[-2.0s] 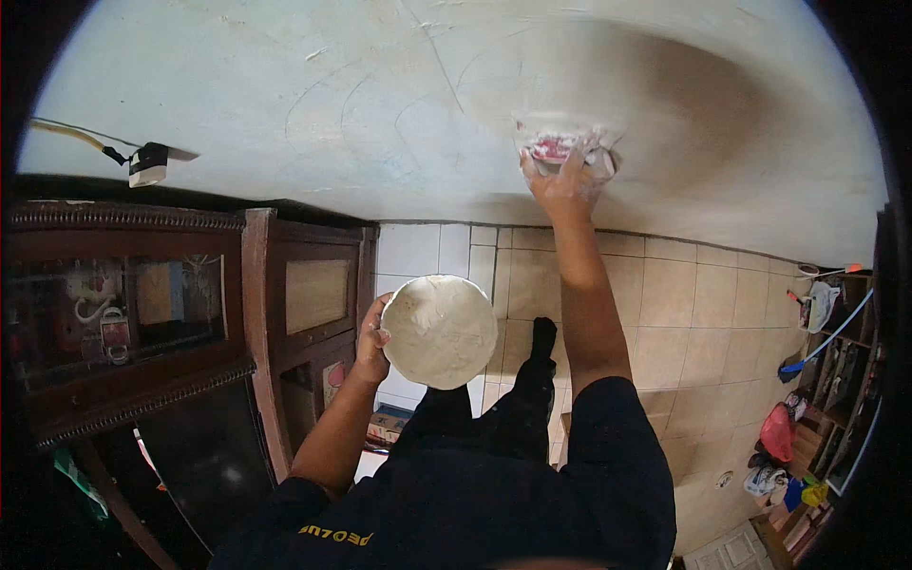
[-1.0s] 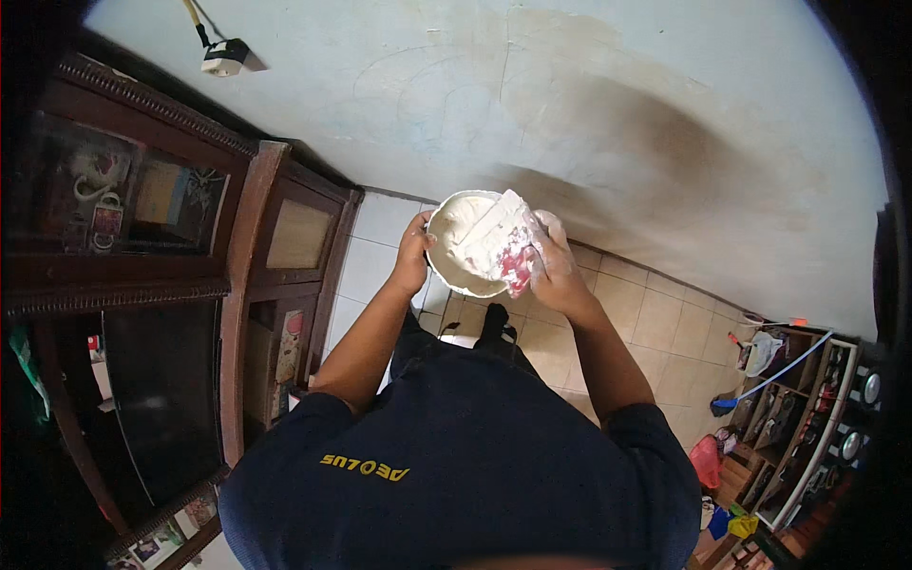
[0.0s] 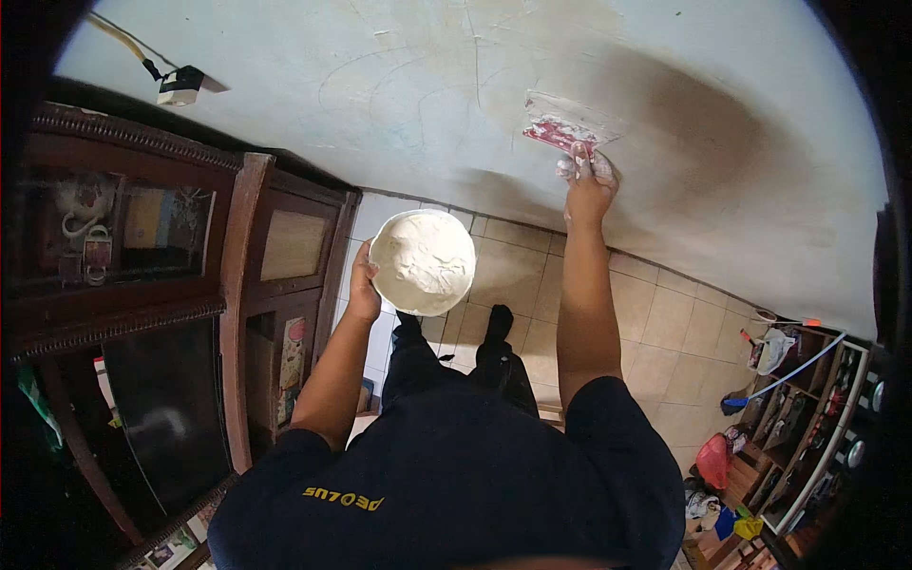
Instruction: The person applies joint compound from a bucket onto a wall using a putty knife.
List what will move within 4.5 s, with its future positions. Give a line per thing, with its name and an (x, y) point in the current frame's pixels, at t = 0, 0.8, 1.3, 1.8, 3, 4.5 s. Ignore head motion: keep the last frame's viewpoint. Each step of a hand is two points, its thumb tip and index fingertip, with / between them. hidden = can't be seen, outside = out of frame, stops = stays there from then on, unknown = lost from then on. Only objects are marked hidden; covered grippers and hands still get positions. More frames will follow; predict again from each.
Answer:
small blue-and-white bucket of joint compound: (422, 262) (414, 274) (417, 280) (417, 283) stops
wide red putty knife: (566, 127) (557, 131) (583, 111) (543, 180) (580, 153) (557, 162)
left hand: (373, 263)/(383, 236) (363, 279)/(379, 249) (365, 290)/(380, 255) (370, 293)/(384, 258) (372, 302)/(388, 266) (377, 308)/(387, 272)
right hand: (577, 150)/(577, 147) (574, 157)/(572, 152) (590, 152)/(589, 146) (557, 201)/(557, 195) (594, 171)/(592, 172) (569, 179)/(570, 179)

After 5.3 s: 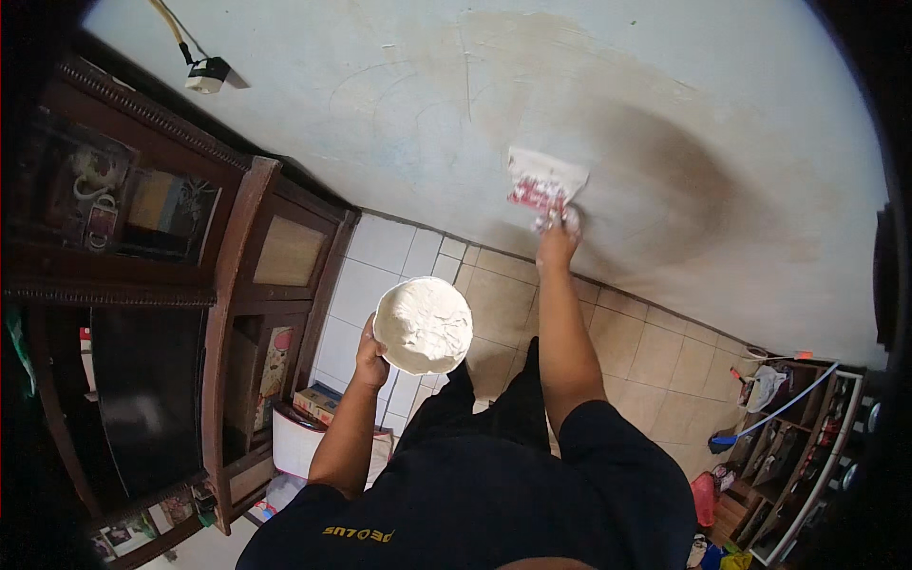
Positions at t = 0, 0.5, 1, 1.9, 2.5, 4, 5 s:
wide red putty knife: (544, 182) (562, 79) (518, 195) (508, 160) (507, 158) (573, 156) (536, 182)
right hand: (553, 202)/(553, 207) (574, 128)/(573, 133) (531, 217)/(533, 220) (524, 186)/(522, 189) (515, 187)/(515, 187) (584, 185)/(584, 182) (547, 204)/(544, 207)

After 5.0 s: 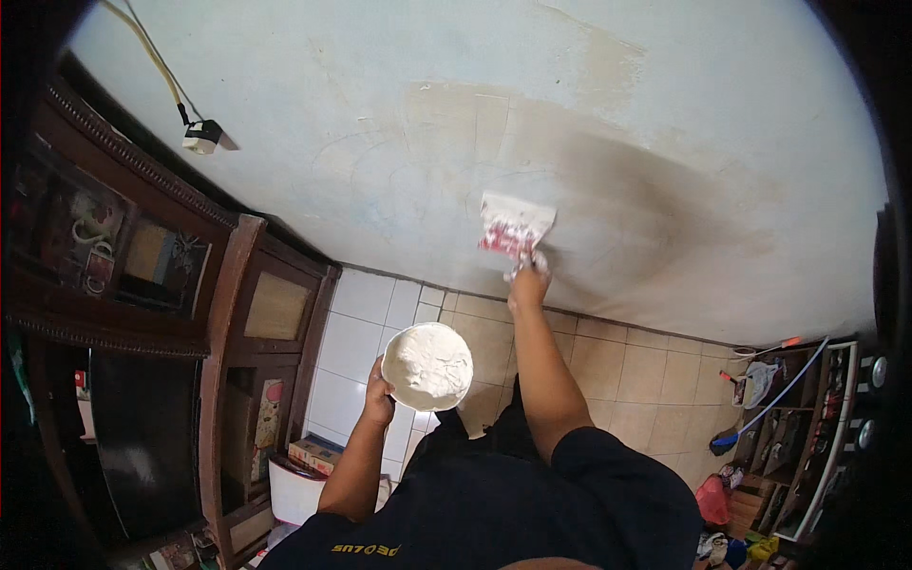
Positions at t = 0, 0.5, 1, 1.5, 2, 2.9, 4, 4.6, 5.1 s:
small blue-and-white bucket of joint compound: (428, 366) (426, 361) (419, 370) (418, 373) (419, 378) (412, 382) (419, 382) (429, 361) (420, 370)
wide red putty knife: (514, 228) (606, 78) (568, 206) (780, 206) (574, 246) (531, 233) (553, 232) (605, 202) (539, 232)
left hand: (390, 386)/(398, 352) (385, 384)/(394, 348) (380, 391)/(389, 358) (378, 395)/(387, 357) (377, 398)/(386, 361) (374, 403)/(381, 366) (383, 397)/(392, 364) (390, 380)/(400, 347) (383, 389)/(389, 357)
right hand: (526, 247)/(523, 250) (623, 131)/(620, 132) (588, 237)/(589, 233) (781, 252)/(787, 275) (614, 265)/(617, 258) (546, 253)/(552, 249) (539, 256)/(544, 268) (622, 231)/(624, 216) (554, 256)/(555, 248)

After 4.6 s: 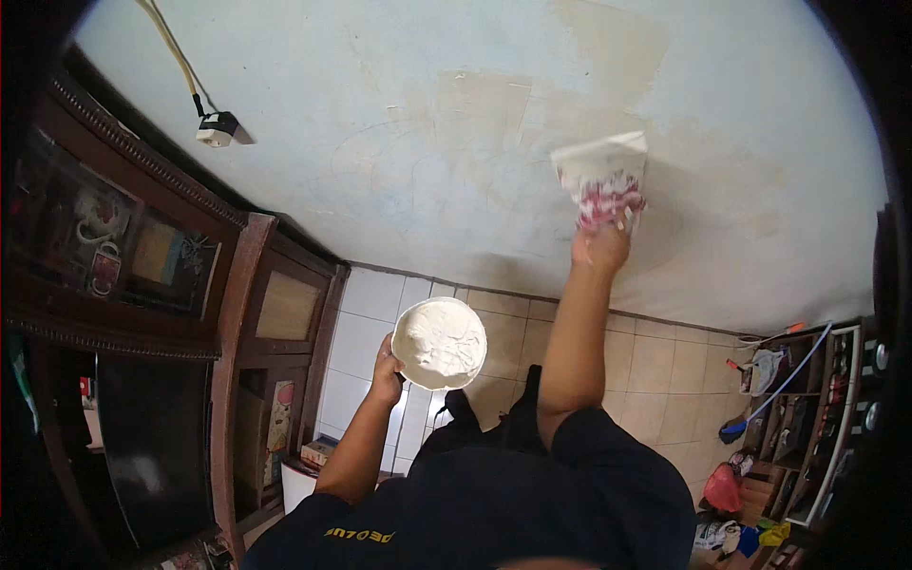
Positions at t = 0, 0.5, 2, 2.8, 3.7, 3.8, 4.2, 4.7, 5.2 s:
small blue-and-white bucket of joint compound: (439, 343) (430, 354) (438, 348) (449, 341) (431, 356) (425, 356) (414, 365) (414, 340) (418, 346)
wide red putty knife: (603, 181) (541, 218) (609, 142) (566, 145) (532, 140) (535, 99) (494, 208) (490, 282) (444, 367)
left hand: (401, 363)/(409, 331) (393, 373)/(399, 343) (400, 369)/(408, 335) (411, 360)/(419, 327) (393, 378)/(399, 343) (390, 378)/(396, 344) (380, 385)/(386, 354) (376, 361)/(379, 332) (376, 354)/(389, 328)
right hand: (620, 207)/(621, 194) (556, 241)/(557, 234) (623, 190)/(626, 177) (581, 192)/(588, 180) (542, 183)/(550, 175) (548, 144)/(558, 136) (503, 227)/(509, 220) (525, 284)/(531, 285) (492, 403)/(482, 396)

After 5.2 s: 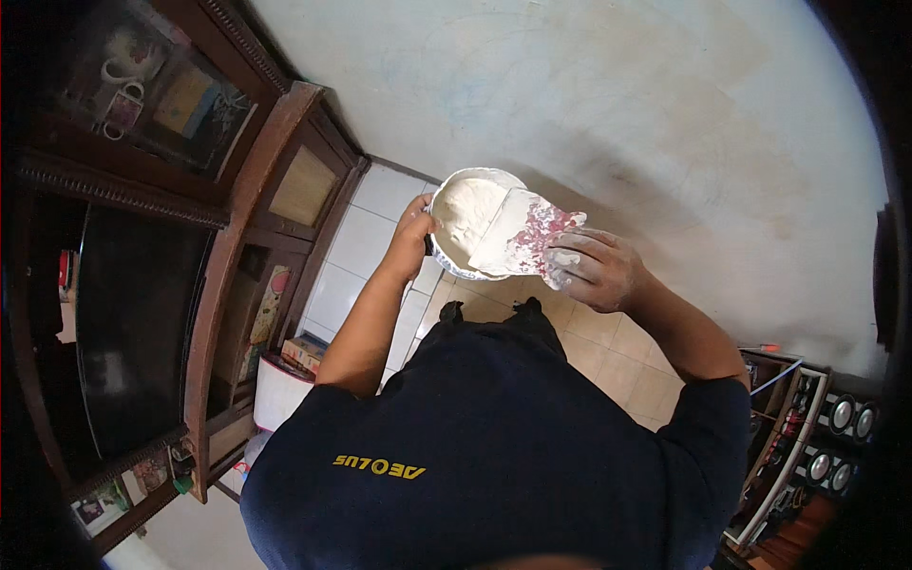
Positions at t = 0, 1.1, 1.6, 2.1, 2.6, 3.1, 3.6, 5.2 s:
small blue-and-white bucket of joint compound: (477, 224) (483, 226) (479, 222) (478, 222) (480, 224) (477, 238) (473, 228) (550, 244)
wide red putty knife: (527, 237) (535, 244) (539, 233) (603, 188) (544, 230) (560, 244) (605, 216) (637, 220)
left hand: (434, 223)/(446, 202) (444, 221)/(448, 213) (436, 222)/(441, 205) (436, 227)/(436, 207) (438, 225)/(442, 213) (431, 237)/(443, 224) (432, 233)/(428, 214) (515, 230)/(514, 206)
right hand: (568, 282)/(562, 271) (559, 280)/(553, 271) (572, 270)/(563, 261) (626, 202)/(629, 195) (566, 272)/(568, 269) (579, 274)/(569, 266) (623, 243)/(636, 221) (661, 214)/(653, 191)

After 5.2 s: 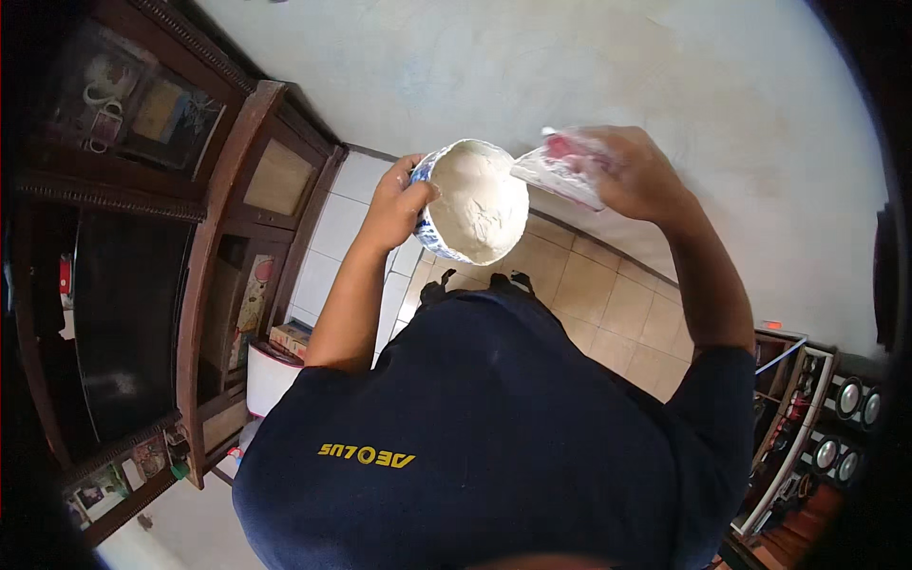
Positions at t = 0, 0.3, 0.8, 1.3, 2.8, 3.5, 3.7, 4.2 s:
small blue-and-white bucket of joint compound: (472, 202) (515, 202) (533, 198) (534, 196) (500, 192) (496, 173) (467, 189) (414, 199)
wide red putty knife: (560, 167) (575, 167) (587, 174) (591, 179) (566, 202) (643, 134) (651, 132) (609, 100)
left hand: (427, 189)/(434, 167) (490, 184)/(481, 164) (520, 174)/(495, 160) (523, 173)/(496, 160) (471, 182)/(457, 175) (453, 168)/(458, 160) (424, 182)/(430, 171) (371, 191)/(381, 180)
right hand: (588, 156)/(577, 134) (584, 160)/(580, 147) (583, 159)/(584, 147) (588, 162)/(591, 146) (577, 189)/(569, 186) (645, 168)/(642, 148) (643, 164)/(642, 146) (603, 143)/(634, 110)

